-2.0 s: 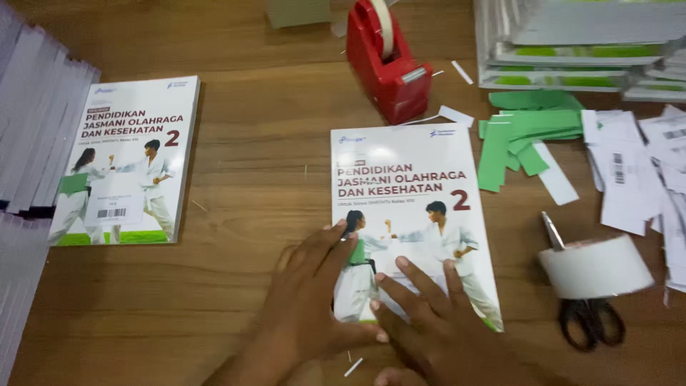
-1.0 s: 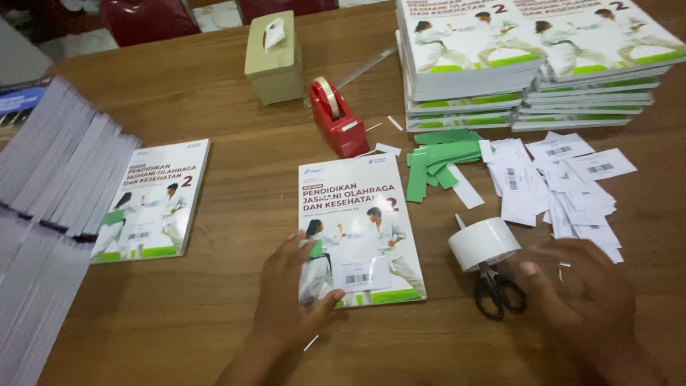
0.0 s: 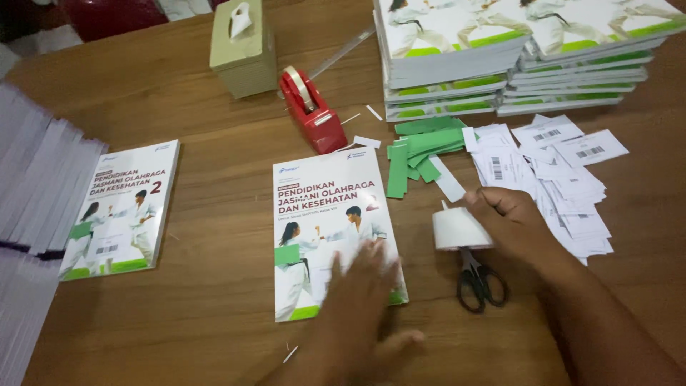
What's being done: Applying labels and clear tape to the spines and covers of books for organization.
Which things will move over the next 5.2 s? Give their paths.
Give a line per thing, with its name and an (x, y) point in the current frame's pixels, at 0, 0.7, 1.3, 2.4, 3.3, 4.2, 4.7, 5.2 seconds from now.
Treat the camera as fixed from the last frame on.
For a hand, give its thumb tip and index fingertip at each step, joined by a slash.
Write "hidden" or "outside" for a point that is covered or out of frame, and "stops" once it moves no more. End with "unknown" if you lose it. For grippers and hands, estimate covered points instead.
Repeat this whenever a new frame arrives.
wide clear tape roll: (462, 228) (473, 188) (458, 200) (373, 292) (388, 300) (421, 297) (419, 295) (419, 277)
left hand: (419, 342)/(398, 256) (501, 372)/(492, 285) (483, 384)/(493, 306) (337, 276)/(335, 279) (334, 289)/(331, 288) (337, 284)/(336, 289) (335, 290)/(333, 294) (324, 268)/(325, 267)
right hand: (469, 200)/(458, 215) (504, 175)/(497, 191) (489, 188)/(477, 200) (385, 347)/(384, 315) (401, 327)/(410, 322) (393, 349)/(409, 271) (394, 327)/(407, 269) (418, 314)/(424, 275)

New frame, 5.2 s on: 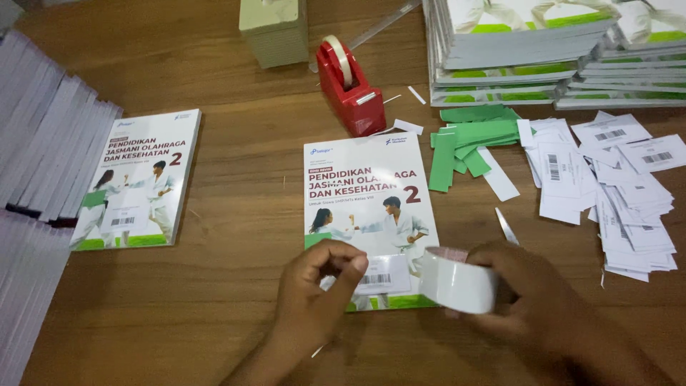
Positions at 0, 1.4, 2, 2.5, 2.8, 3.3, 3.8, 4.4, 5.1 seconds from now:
wide clear tape roll: (459, 280) (480, 286) (468, 280) (464, 284) (464, 286) (463, 284) (454, 276) (463, 276) (460, 272)
left hand: (364, 265)/(364, 264) (351, 284)/(353, 276) (349, 287)/(347, 264) (351, 286)/(346, 263) (356, 291)/(350, 274) (356, 284)/(356, 275) (423, 343)/(374, 266) (418, 348)/(373, 269) (452, 372)/(391, 259)
right hand: (458, 320)/(464, 278) (507, 322)/(488, 249) (486, 322)/(470, 251) (475, 326)/(462, 251) (477, 331)/(463, 255) (476, 328)/(462, 257) (473, 317)/(450, 241) (487, 301)/(454, 246) (489, 305)/(454, 240)

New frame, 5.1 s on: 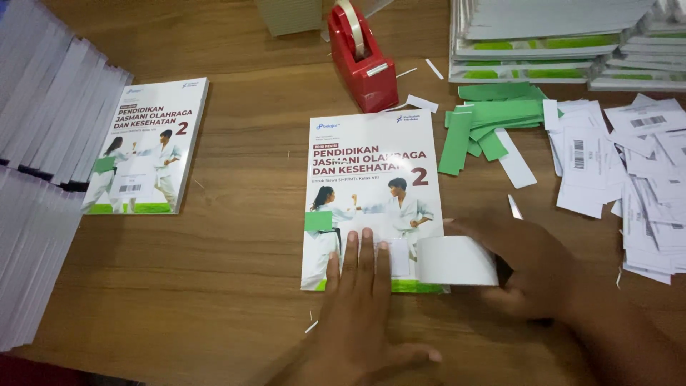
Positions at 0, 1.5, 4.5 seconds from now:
black-handled scissors: (517, 210) (541, 282) hidden
left hand: (442, 358)/(384, 244) (391, 263)/(429, 245) (405, 301)/(441, 240)
right hand: (485, 297)/(453, 228) (544, 310)/(558, 298) unknown

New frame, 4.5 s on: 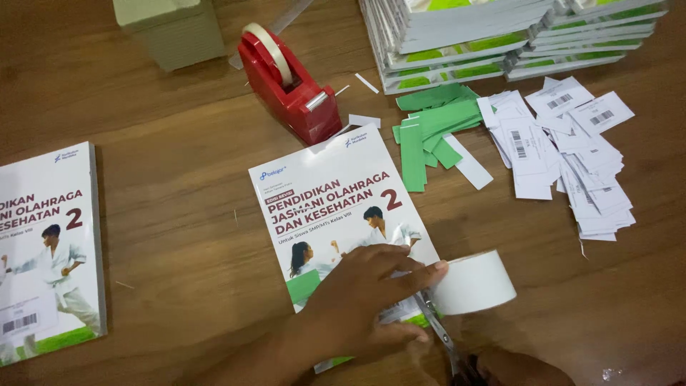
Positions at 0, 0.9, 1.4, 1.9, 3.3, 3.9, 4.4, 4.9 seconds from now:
white physical education textbook: (345, 238) (345, 239) (351, 240) (352, 240) (353, 252) (350, 242) stops
wide clear tape roll: (472, 283) (470, 280) (481, 277) (473, 270) (524, 237) stops
black-handled scissors: hidden hidden (453, 343) (453, 346) (541, 221) stops
left hand: (424, 343)/(443, 267) (419, 344)/(440, 267) (428, 346)/(452, 265) (453, 324)/(456, 255) (338, 312)/(320, 259) (356, 367)/(316, 259) (358, 365)/(319, 260) (357, 362)/(321, 260)

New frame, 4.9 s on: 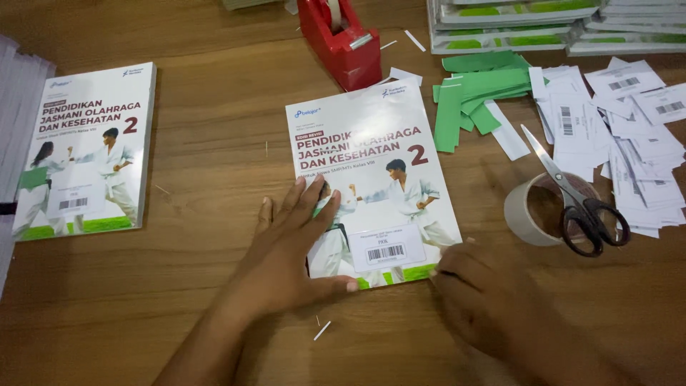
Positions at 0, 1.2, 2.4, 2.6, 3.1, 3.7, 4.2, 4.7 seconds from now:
white physical education textbook: (371, 184) (370, 181) (372, 191) (374, 193) (375, 191) (357, 157) (314, 178) (298, 195)
left hand: (354, 294)/(338, 198) (347, 307)/(335, 194) (328, 247)/(291, 177) (310, 224)/(273, 195) (334, 247)/(296, 190) (289, 236)/(250, 186) (271, 222)/(276, 211) (247, 247)/(262, 230)
right hand: (437, 294)/(434, 284) (336, 262)/(360, 257) (421, 232)/(429, 215) (398, 229)/(420, 205) (427, 192)/(432, 186) (402, 215)/(421, 188) (444, 175)/(462, 134) (345, 133)/(352, 33)

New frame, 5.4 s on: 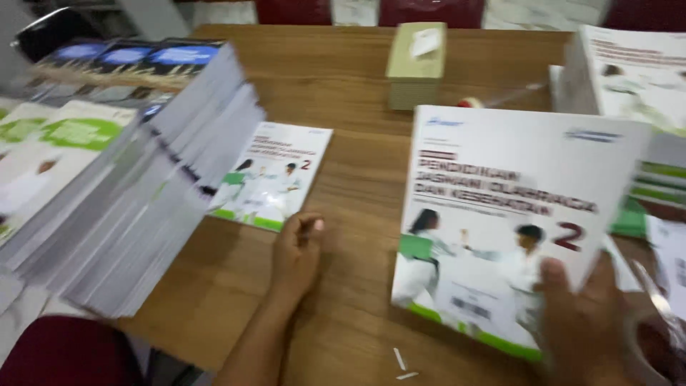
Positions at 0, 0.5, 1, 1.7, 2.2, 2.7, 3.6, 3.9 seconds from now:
white physical education textbook: (509, 231) (329, 179) (284, 164) (272, 169) (269, 171) (271, 171) (288, 154) (288, 154)
white physical education textbook: (643, 75) (643, 75) (643, 75) (643, 75) (643, 75) (643, 75) (643, 75) (663, 77)
left hand: (319, 227)/(320, 219) (196, 205)/(199, 201) (214, 202)/(196, 192) (228, 204)/(209, 198) (246, 208)/(221, 199) (250, 212)/(223, 194) (583, 245)/(585, 182) (627, 244)/(638, 199)
right hand: (557, 270)/(565, 252) (350, 181)/(353, 182) (289, 165)/(299, 163) (289, 206)/(304, 178) (289, 207)/(300, 190) (308, 246)/(315, 239) (638, 189)/(659, 149) (612, 124)/(671, 73)

